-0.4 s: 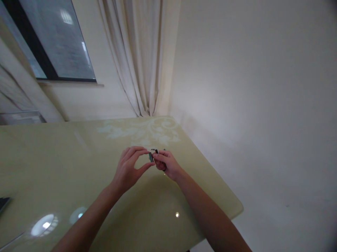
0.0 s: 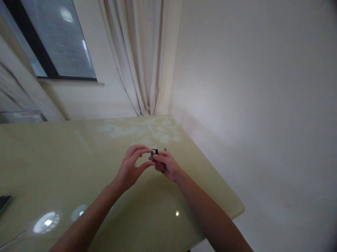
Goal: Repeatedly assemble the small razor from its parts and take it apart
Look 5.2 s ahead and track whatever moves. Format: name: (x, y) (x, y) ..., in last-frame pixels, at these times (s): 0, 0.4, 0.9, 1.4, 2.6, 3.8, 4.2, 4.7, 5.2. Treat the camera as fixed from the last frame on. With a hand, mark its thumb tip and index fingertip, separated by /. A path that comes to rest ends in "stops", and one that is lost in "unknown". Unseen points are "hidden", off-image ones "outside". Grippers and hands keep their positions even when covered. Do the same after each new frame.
black and silver razor handle: (158, 155) (159, 157) (154, 161) (150, 162) (151, 163) (151, 163) (151, 165) (150, 163) (174, 145)
small green and black razor cartridge: (152, 156) (149, 157) (145, 164) (140, 162) (141, 162) (139, 163) (139, 163) (137, 162) (167, 138)
left hand: (153, 161)/(151, 152) (146, 156)/(152, 164) (149, 163)/(150, 166) (141, 166)/(141, 155) (142, 167)/(142, 155) (139, 166)/(141, 157) (142, 169)/(142, 158) (140, 167)/(139, 159) (131, 161)/(129, 165)
right hand: (153, 156)/(150, 159) (149, 162)/(152, 160) (149, 167)/(148, 163) (146, 162)/(144, 165) (145, 164)/(143, 166) (145, 163)/(144, 169) (144, 166)/(142, 167) (144, 166)/(143, 165) (169, 143)/(167, 146)

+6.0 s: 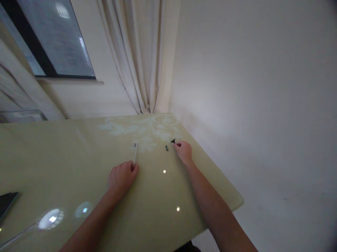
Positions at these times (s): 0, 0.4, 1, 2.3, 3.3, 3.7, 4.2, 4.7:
small green and black razor cartridge: (167, 148) (167, 148) (167, 148) (141, 165) (140, 155) (140, 151) stops
white toothbrush with dark bristles: (135, 157) (136, 150) (179, 136) (147, 154) (145, 153) (151, 149) (148, 150) (148, 150)
left hand: (136, 164)/(133, 173) (137, 160)/(133, 170) (160, 147)/(161, 147) (145, 169)/(140, 162) (146, 168)/(146, 160) (141, 152)/(140, 147) stops
right hand: (174, 143)/(174, 146) (173, 141)/(174, 145) (176, 133)/(176, 144) (143, 164)/(145, 168) (142, 164)/(144, 167) (155, 148)/(151, 152) (151, 153)/(148, 154) (152, 152)/(149, 156)

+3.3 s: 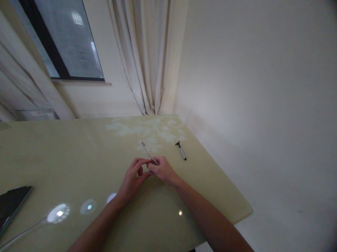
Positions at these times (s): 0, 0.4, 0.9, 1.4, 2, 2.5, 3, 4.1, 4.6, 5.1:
white toothbrush with dark bristles: (150, 155) (156, 151) (153, 152) stops
left hand: (150, 170)/(151, 162) (146, 154)/(145, 148) stops
right hand: (146, 166)/(148, 169) (159, 150)/(156, 154) (155, 155)/(153, 156) (156, 154)/(153, 157) (155, 154)/(152, 158) (155, 155)/(152, 159) (155, 154)/(153, 158) (155, 153)/(157, 161) (156, 152)/(159, 161) (155, 153)/(159, 162)

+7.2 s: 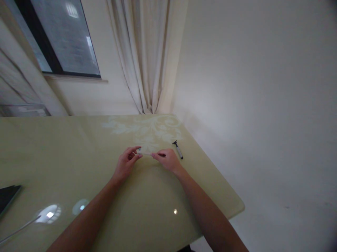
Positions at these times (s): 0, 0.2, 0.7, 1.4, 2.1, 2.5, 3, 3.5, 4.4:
small green and black razor cartridge: (140, 150) (140, 152) (139, 151) (156, 154) (165, 149) stops
white toothbrush with dark bristles: (150, 155) (150, 152) (151, 153) (189, 131) (186, 145) (187, 146) (187, 146) (190, 149) (190, 149)
left hand: (141, 154)/(141, 148) (141, 154)/(141, 148) (141, 154)/(140, 148) (156, 157)/(156, 151) (166, 151)/(162, 146) stops
right hand: (152, 152)/(156, 159) (152, 152)/(157, 159) (152, 151)/(157, 159) (188, 135)/(186, 134) (188, 147)/(187, 147) (188, 149)/(188, 148) (188, 148)/(189, 146) (136, 178)/(137, 172) (178, 143)/(177, 144)

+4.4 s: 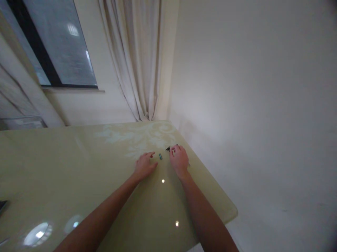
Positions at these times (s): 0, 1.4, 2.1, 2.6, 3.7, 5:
black and silver razor handle: (172, 152) (126, 164) (126, 164) (126, 164) (124, 166) (151, 161)
small green and black razor cartridge: (167, 148) (123, 154) (123, 154) (124, 154) (123, 154) (144, 160)
small green and black razor cartridge: (161, 156) (102, 168) (99, 171) stops
white toothbrush with dark bristles: (183, 154) (183, 154) (156, 154) (135, 159) (136, 163) (136, 163)
left hand: (154, 162)/(154, 154) (104, 168)/(103, 163) (130, 171)/(124, 173) (129, 171)/(124, 176) (126, 170)/(123, 178) (147, 164)/(147, 155)
right hand: (172, 149)/(171, 150) (148, 152)/(150, 153) (160, 156)/(159, 154) (139, 161)/(138, 159) (147, 163)/(155, 168) (150, 159)/(147, 167)

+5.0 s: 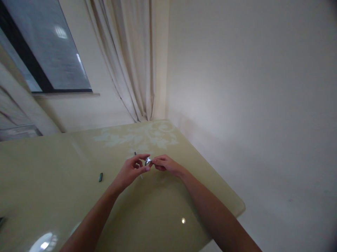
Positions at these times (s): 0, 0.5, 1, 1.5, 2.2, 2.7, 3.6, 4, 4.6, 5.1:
black and silver razor handle: (153, 162) (153, 163) (154, 163) (154, 163) (168, 151) (172, 149) (165, 156) (156, 161) (152, 163) (151, 166)
small green and black razor cartridge: (146, 162) (146, 161) (147, 162) (147, 162) (157, 156) (161, 154) stops
small green and black razor cartridge: (101, 177) (101, 177) (101, 177) (101, 177) (101, 177) (101, 177) (100, 175) (115, 169) (142, 164) hidden
left hand: (150, 165)/(149, 157) (150, 167)/(150, 157) (151, 168)/(151, 157) (151, 168)/(151, 157) (158, 162)/(158, 153) (162, 158)/(160, 153) (105, 178)/(102, 171) (120, 172)/(117, 165) (142, 169)/(142, 160) (145, 161)/(145, 169)
right hand: (152, 160)/(150, 169) (152, 160)/(152, 169) (153, 161)/(153, 169) (153, 161)/(154, 170) (168, 143)/(164, 153) (172, 141)/(168, 150) (165, 146)/(161, 157) (149, 160)/(149, 167) (142, 166)/(143, 170) (147, 168)/(145, 163)

